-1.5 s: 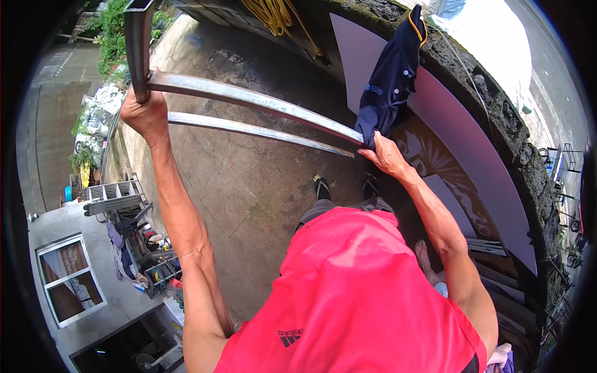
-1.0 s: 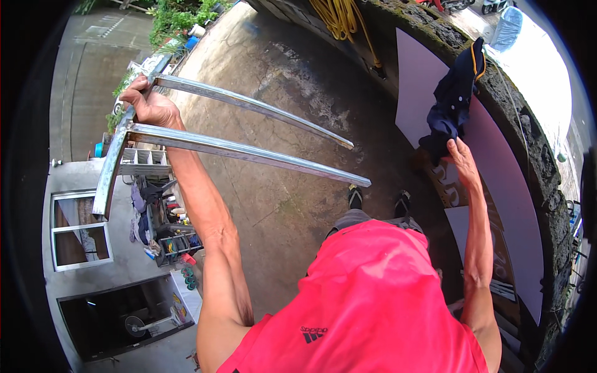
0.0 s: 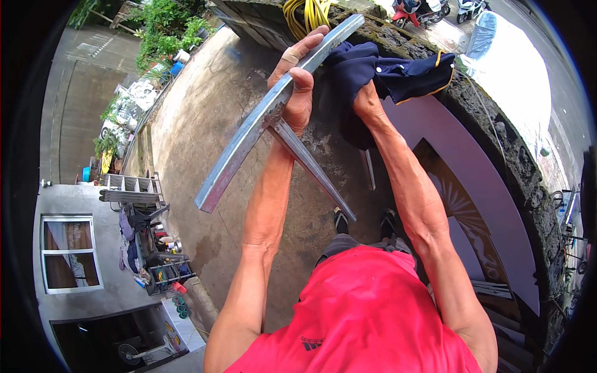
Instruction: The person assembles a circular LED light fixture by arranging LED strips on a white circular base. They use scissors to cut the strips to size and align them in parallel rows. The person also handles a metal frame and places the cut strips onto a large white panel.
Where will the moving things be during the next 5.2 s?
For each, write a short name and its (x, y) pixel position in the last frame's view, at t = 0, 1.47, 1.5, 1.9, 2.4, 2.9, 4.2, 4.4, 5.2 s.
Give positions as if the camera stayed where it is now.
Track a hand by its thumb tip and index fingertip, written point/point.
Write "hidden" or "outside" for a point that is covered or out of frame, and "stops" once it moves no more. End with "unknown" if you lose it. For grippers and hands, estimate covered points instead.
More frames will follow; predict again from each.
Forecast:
welded metal tube frame: (280, 121) (181, 110) (182, 108) (236, 87) (353, 199) (338, 363) outside outside outside
navy cloth with yellow trim: (382, 76) (436, 127) stops
left hand: (298, 71)/(318, 34) (97, 58)/(116, 46) (98, 56)/(117, 43) (183, 3)/(197, 3) (351, 68)/(348, 62) (375, 342)/(383, 334) outside outside (359, 337)/(359, 334)
right hand: (330, 68)/(326, 59) (436, 174)/(437, 169) (438, 174)/(440, 167) (286, 181)/(296, 142) (347, 257)/(363, 250) outside outside outside outside

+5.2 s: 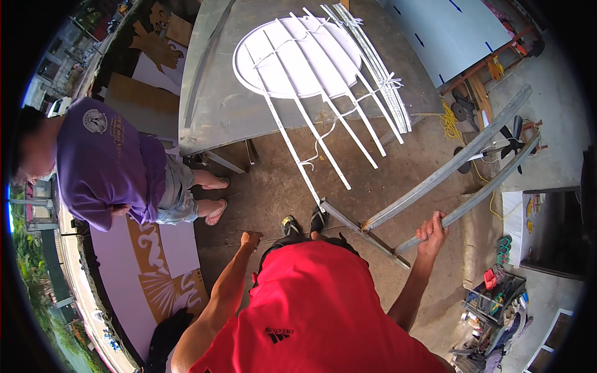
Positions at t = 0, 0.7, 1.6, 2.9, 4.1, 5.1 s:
welded metal tube frame: (424, 200) (383, 159) (343, 137) (336, 124) (384, 135) (373, 134)
white circular base: (297, 57) (297, 57) (297, 57) (297, 57) (299, 62) (312, 58)
wired row of parallel LED strips: (322, 93) (322, 93) (322, 93) (322, 93) (322, 106) (325, 103)
left hand: (262, 234)/(260, 239) (277, 203)/(277, 208) (294, 184)/(297, 187) (328, 144)/(324, 147) (255, 92)/(246, 96) (265, 81)/(254, 83)
right hand: (439, 213)/(437, 212) (404, 163)/(407, 163) (361, 133)/(363, 131) (351, 122)/(354, 119) (398, 148)/(401, 148) (390, 144)/(393, 145)

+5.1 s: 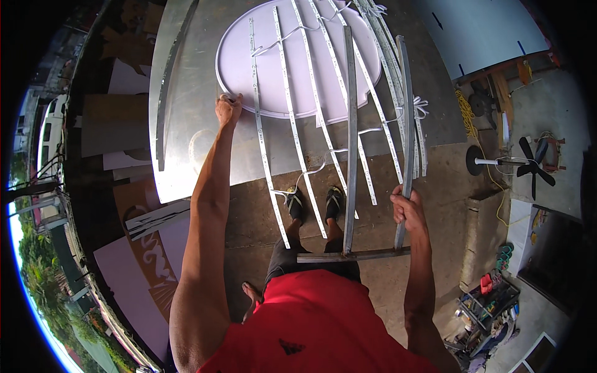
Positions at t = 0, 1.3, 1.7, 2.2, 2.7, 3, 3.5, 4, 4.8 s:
welded metal tube frame: (373, 177) (225, 161) (207, 138) (200, 146) (196, 138) (196, 138) (196, 138) (196, 138) hidden
left hand: (241, 96)/(229, 98) (207, 173)/(206, 175) (194, 160)/(189, 158) (200, 166)/(190, 160) (430, 173)/(425, 171) (453, 145)/(453, 137) (445, 111)/(441, 97) (445, 120)/(439, 102) outside
right hand: (392, 196)/(396, 194) (232, 156)/(240, 150) (234, 156)/(236, 152) (380, 168)/(372, 165) (444, 207)/(443, 203) (480, 173)/(479, 167) (484, 136)/(480, 136) (489, 113)/(489, 117) (458, 32)/(455, 33)

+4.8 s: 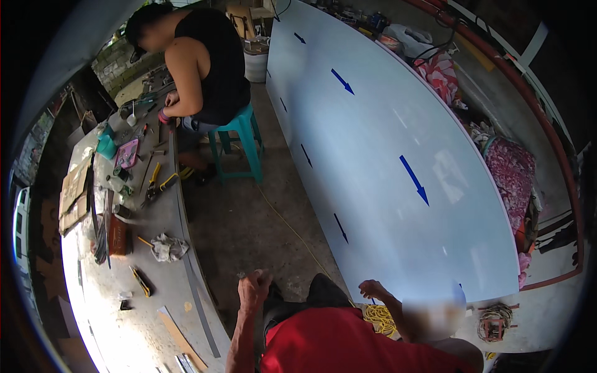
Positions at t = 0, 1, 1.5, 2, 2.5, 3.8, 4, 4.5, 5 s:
cream-handled scissors: hidden hidden hidden hidden hidden outside outside (308, 34) (292, 159)
left hand: (269, 277)/(266, 271) (320, 26)/(320, 28) (322, 14)/(323, 12) (324, 19)/(325, 16) (319, 13)/(324, 11) outside outside (294, 36)/(295, 32) (298, 164)/(292, 156)
right hand: (361, 290)/(358, 289) (353, 217)/(351, 218) unknown

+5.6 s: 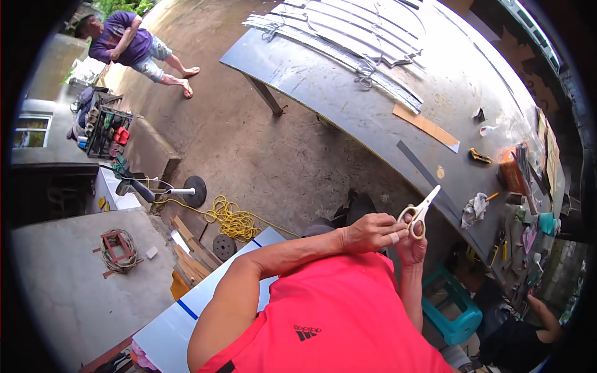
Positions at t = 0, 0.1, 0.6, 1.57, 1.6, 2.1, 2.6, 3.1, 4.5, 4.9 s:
cream-handled scissors: (420, 211) (400, 181) (318, 113) (298, 101) (298, 102) (286, 106) (232, 37) (246, 24) stops
left hand: (393, 240)/(409, 232) (374, 213)/(384, 207) (257, 161)/(258, 163) (190, 99)/(193, 99) (191, 96)/(194, 97) (202, 66)/(204, 68) (246, 10)/(249, 13) (270, 12)/(277, 15) outside/(316, 1) (290, 2)/(303, 6)
right hand: (422, 226)/(412, 208) (401, 196)/(392, 179) (315, 122)/(315, 113) (296, 107)/(302, 103) (296, 108)/(301, 103) (275, 106)/(289, 109) (226, 35)/(233, 39) (244, 20)/(248, 26) stops

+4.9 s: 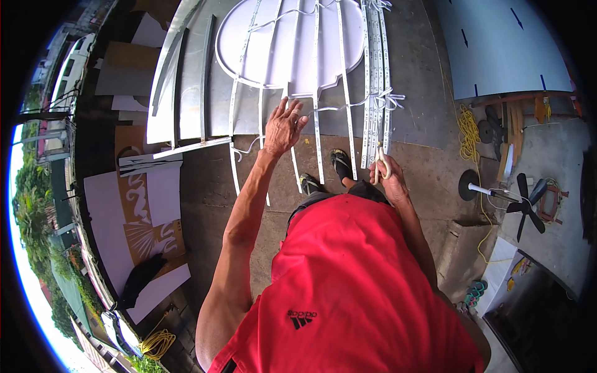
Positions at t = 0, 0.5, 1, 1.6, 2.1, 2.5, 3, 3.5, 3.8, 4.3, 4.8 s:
cream-handled scissors: (381, 157) (382, 159) (376, 139) (370, 123) (369, 119) (369, 118) (371, 124) (402, 94) (376, 26) (361, 10) (358, 5)
left hand: (307, 118)/(300, 104) (329, 125)/(328, 104) (358, 106)/(356, 96) (361, 103)/(360, 102) (360, 101)/(359, 102) (360, 100)/(360, 102) (358, 102)/(359, 103) (335, 67)/(334, 63) (337, 19)/(334, 17) outside outside/(343, 0)
right hand: (380, 162)/(375, 159) (380, 161)/(377, 161) (376, 141)/(371, 144) (369, 129)/(366, 131) (371, 125)/(367, 127) (371, 125)/(367, 126) (369, 133)/(369, 128) (404, 101)/(398, 103) (376, 27)/(371, 34) (360, 9)/(357, 16) (356, 3)/(356, 13)

